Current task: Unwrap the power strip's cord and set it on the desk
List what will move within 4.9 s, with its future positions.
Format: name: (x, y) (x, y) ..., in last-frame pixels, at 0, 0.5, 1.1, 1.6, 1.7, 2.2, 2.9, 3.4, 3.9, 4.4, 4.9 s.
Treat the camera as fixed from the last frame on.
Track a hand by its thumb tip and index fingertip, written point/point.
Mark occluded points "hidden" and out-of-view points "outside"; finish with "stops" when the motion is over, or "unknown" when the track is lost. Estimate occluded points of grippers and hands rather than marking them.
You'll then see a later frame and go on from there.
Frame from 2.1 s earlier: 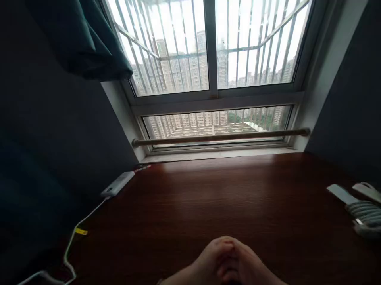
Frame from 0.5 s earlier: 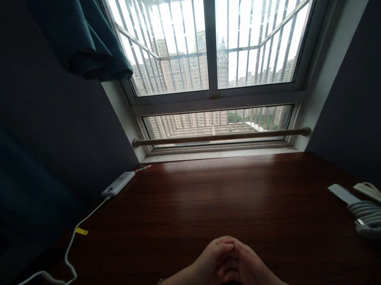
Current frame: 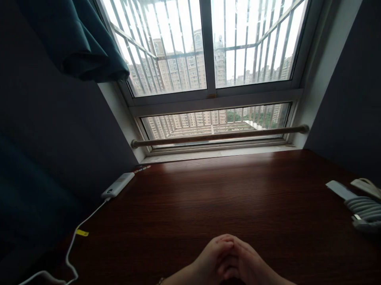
white power strip with grey cord: (363, 209) (363, 209) (363, 209) (312, 202) (298, 200) (242, 193) (213, 194) (215, 195) (211, 194) (215, 197) (216, 198)
left hand: (234, 245)/(237, 247) (236, 248)/(240, 243) (236, 248)/(241, 245) (237, 250)/(241, 247) (237, 251)/(242, 248) (225, 238)/(228, 223) (219, 228)/(209, 200) (218, 225)/(214, 204) (209, 211)/(211, 208) (211, 225)/(213, 206) (213, 225)/(213, 206)
right hand: (232, 241)/(220, 245) (241, 265)/(232, 242) (358, 223)/(373, 206) unknown

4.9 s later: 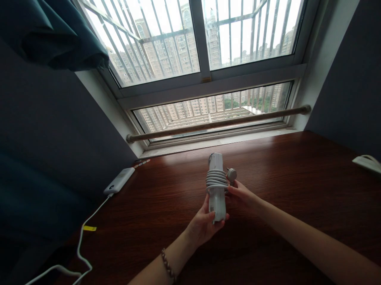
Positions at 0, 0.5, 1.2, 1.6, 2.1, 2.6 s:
white power strip with grey cord: (217, 187) (221, 185) (224, 186) (226, 190) stops
left hand: (216, 213)/(214, 194) (224, 215)/(220, 195) (222, 216)/(223, 203) (222, 217)/(225, 209) (221, 217)/(225, 211) (219, 216)/(223, 210)
right hand: (227, 187)/(221, 177) (229, 188)/(224, 174) (231, 182)/(227, 171) (234, 179)/(224, 173) (235, 173)/(230, 163) (232, 179)/(229, 165)

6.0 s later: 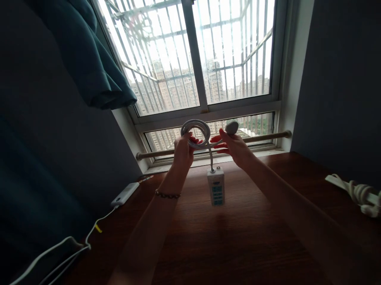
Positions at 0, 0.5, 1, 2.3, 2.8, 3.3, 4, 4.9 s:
white power strip with grey cord: (216, 187) (211, 197) (197, 199) (217, 204) (223, 203) (218, 206) (217, 207) (175, 176)
right hand: (217, 129)/(214, 139) (231, 128)/(230, 139) (209, 153)/(211, 148) (206, 150)/(207, 134) (213, 139)/(215, 126) (218, 133)/(211, 137) (228, 125)/(233, 129) (252, 166)/(254, 164)

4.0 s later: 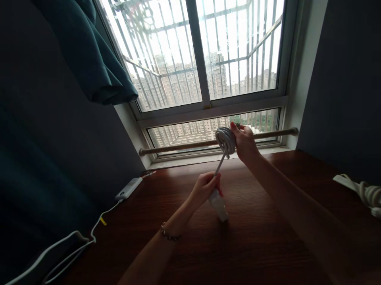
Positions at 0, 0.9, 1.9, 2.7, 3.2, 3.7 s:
white power strip with grey cord: (218, 205) (176, 173) (186, 181) stops
right hand: (231, 122)/(236, 126) (255, 164)/(258, 162) (251, 174)/(255, 170) (234, 185)/(231, 178) (213, 258)/(201, 245) (207, 261)/(199, 240)

